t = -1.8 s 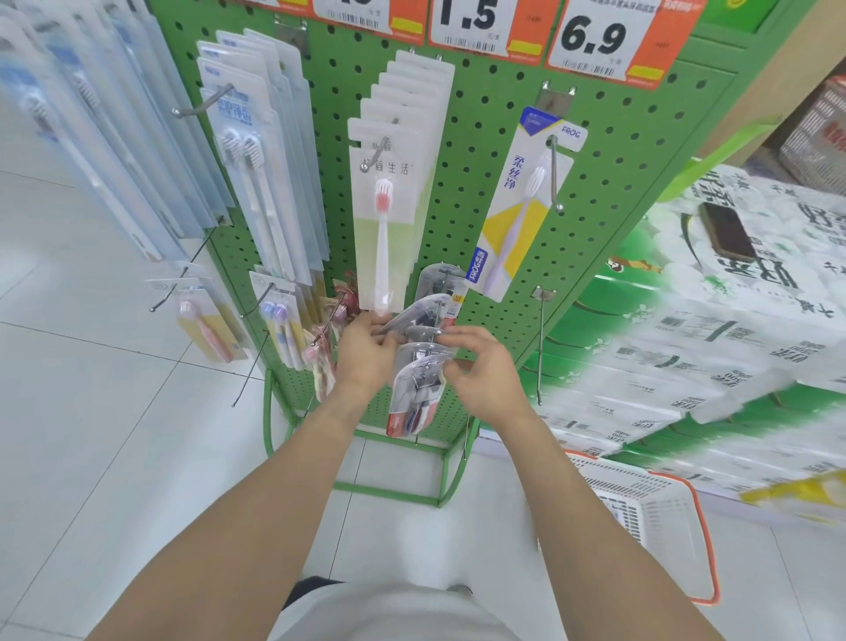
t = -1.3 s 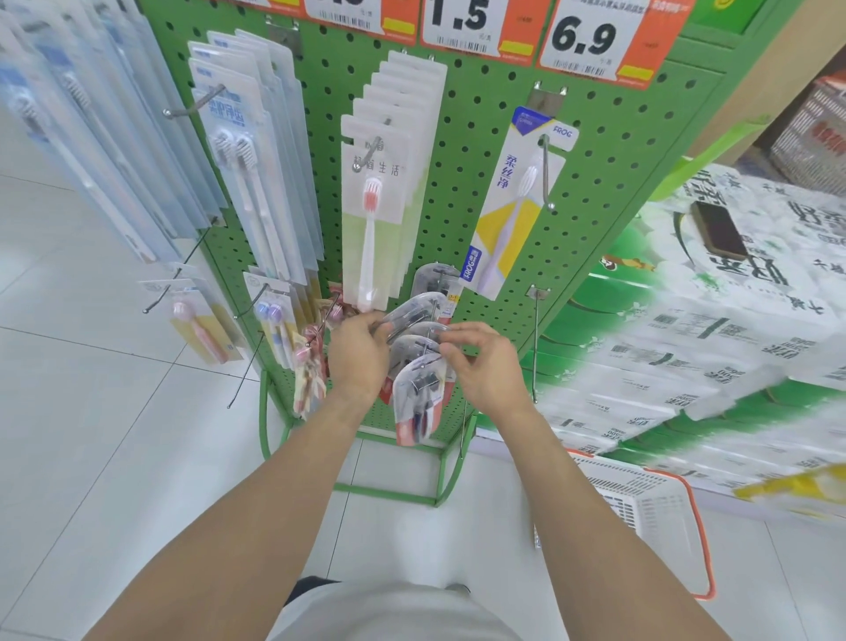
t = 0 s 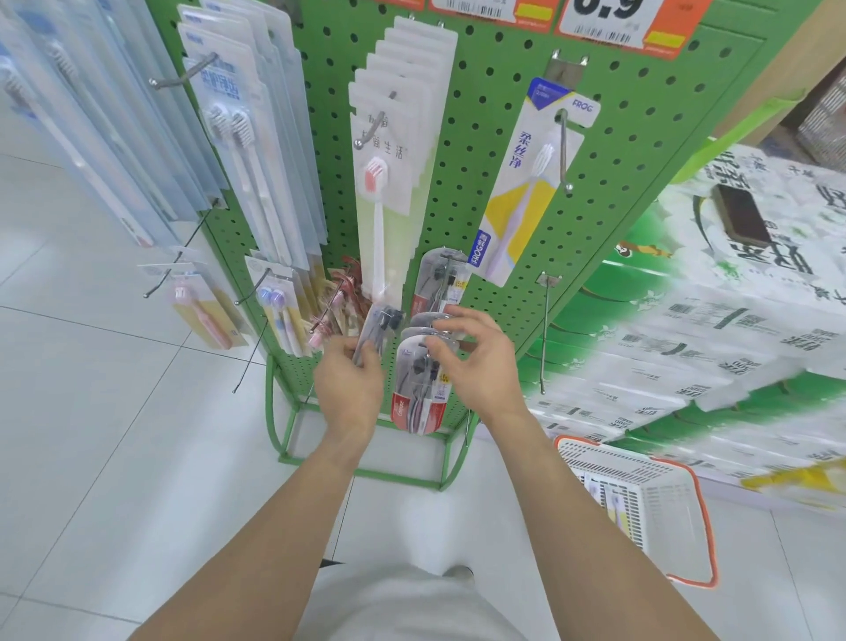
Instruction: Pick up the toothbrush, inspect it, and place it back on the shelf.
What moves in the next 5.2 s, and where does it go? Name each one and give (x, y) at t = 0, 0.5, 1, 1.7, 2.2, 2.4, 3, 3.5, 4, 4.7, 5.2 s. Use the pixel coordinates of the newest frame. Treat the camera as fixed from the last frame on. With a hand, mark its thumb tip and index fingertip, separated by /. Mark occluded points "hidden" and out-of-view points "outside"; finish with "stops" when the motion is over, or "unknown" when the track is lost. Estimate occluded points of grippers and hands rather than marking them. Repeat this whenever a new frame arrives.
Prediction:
red and white Colgate twin toothbrush pack (green and pink brushes): (375, 341) (354, 409) (375, 448) (380, 450) (384, 437) (391, 428) (393, 429) (384, 426) (345, 409) (374, 430) (383, 437)
bunch of Colgate toothbrush packs: (423, 370) (431, 342) stops
left hand: (368, 340)/(367, 346) (341, 383)/(342, 390) (348, 416)/(352, 429) (340, 371)/(362, 365) (372, 404)/(381, 392) (389, 411)/(394, 394) (394, 431)/(391, 396) (395, 423)/(371, 393) (332, 393)/(338, 374) (350, 391)/(367, 385) (355, 400)/(365, 396)
right hand: (428, 339)/(431, 323) (435, 328)/(443, 311) (374, 460)/(377, 442) (391, 496)/(384, 464) (395, 501)/(391, 480) (399, 493)/(392, 467) (410, 512)/(403, 466) (398, 515)/(400, 480) (377, 523)/(373, 461) (389, 508)/(386, 447) (405, 503)/(399, 450)

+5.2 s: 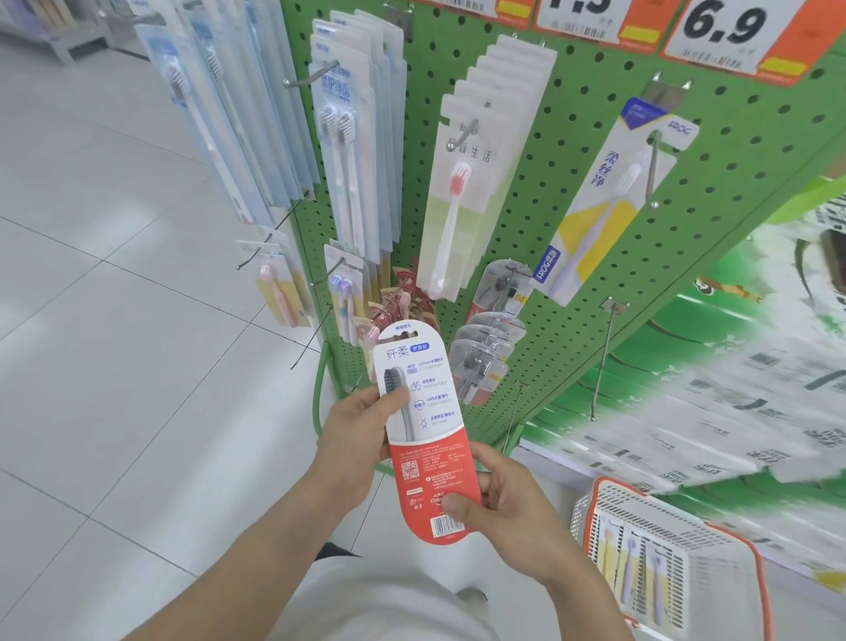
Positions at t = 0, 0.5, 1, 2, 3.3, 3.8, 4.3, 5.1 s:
red and white Colgate twin toothbrush pack (green and pink brushes): (426, 431) (425, 431) (441, 434) (466, 438) (468, 395) (480, 371) stops
left hand: (405, 390)/(415, 389) (414, 374)/(419, 410) (442, 413)/(438, 395) (456, 378)/(454, 361) (452, 362)/(449, 351) (468, 345)/(464, 329) (460, 324)/(470, 315) (450, 326)/(469, 324)
right hand: (438, 499)/(439, 447) (435, 507)/(435, 472) (448, 442)/(476, 418) (479, 424)/(470, 416) (470, 397)/(470, 398) (549, 321)/(540, 315) (510, 298)/(522, 300) (522, 301)/(528, 295)

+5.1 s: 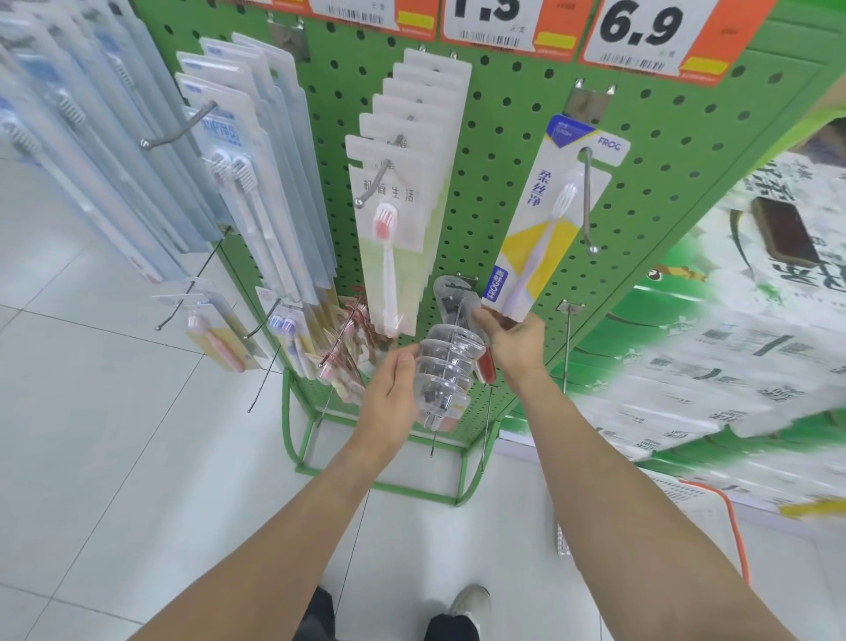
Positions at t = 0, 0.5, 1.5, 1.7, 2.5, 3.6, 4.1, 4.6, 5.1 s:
red and white Colgate twin toothbrush pack (navy and white brushes): (464, 321) (489, 366) (471, 536) (473, 554) (455, 532) (465, 470) (467, 455) (480, 445) (447, 448)
left hand: (405, 356)/(426, 350) (397, 362)/(416, 356) (475, 473)/(478, 467) (470, 489)/(472, 471) (444, 519)/(456, 510) (434, 516)/(446, 506) (438, 502)/(449, 493) (449, 493)/(439, 468) (442, 427)/(442, 412)
right hand: (478, 314)/(482, 307) (483, 328)/(482, 325) (525, 475)/(532, 443) (520, 461)/(517, 439) (465, 496)/(463, 459) (456, 535)/(464, 481) (457, 545)/(459, 486) (483, 515)/(477, 490) (428, 527)/(439, 479)

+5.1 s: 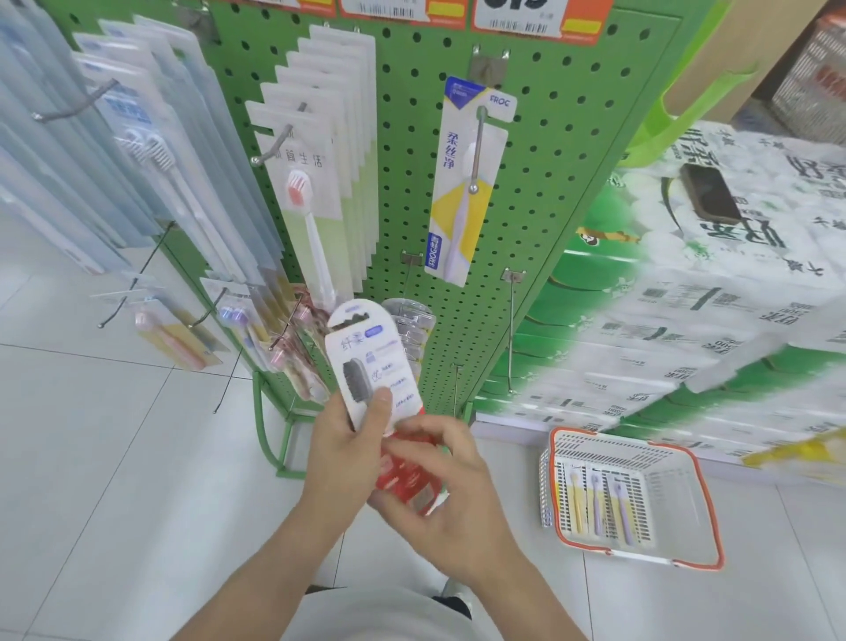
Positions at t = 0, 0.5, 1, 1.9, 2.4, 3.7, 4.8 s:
red and white Colgate twin toothbrush pack (green and pink brushes): (363, 380) (363, 380) (363, 380) (363, 380) (363, 380) (363, 380) (376, 328)
red and white Colgate twin toothbrush pack (navy and white brushes): (383, 403) (410, 484) (399, 489) (375, 441) (373, 425) (385, 432) (389, 363)
bunch of Colgate toothbrush packs: (411, 326) (411, 326) (411, 326) (411, 326) (411, 326) (411, 326) (383, 299)
left hand: (386, 390)/(386, 377) (417, 439)/(431, 430) (384, 412)/(408, 436) (331, 378)/(372, 387) (379, 404)/(386, 394) (375, 401)/(368, 388) (377, 365)/(370, 338)
right hand: (375, 483)/(382, 437) (437, 390)/(454, 359) (432, 386)/(425, 382) (387, 486)/(386, 393) (384, 514)/(406, 402) (395, 433)/(386, 434) (411, 351)/(426, 324)

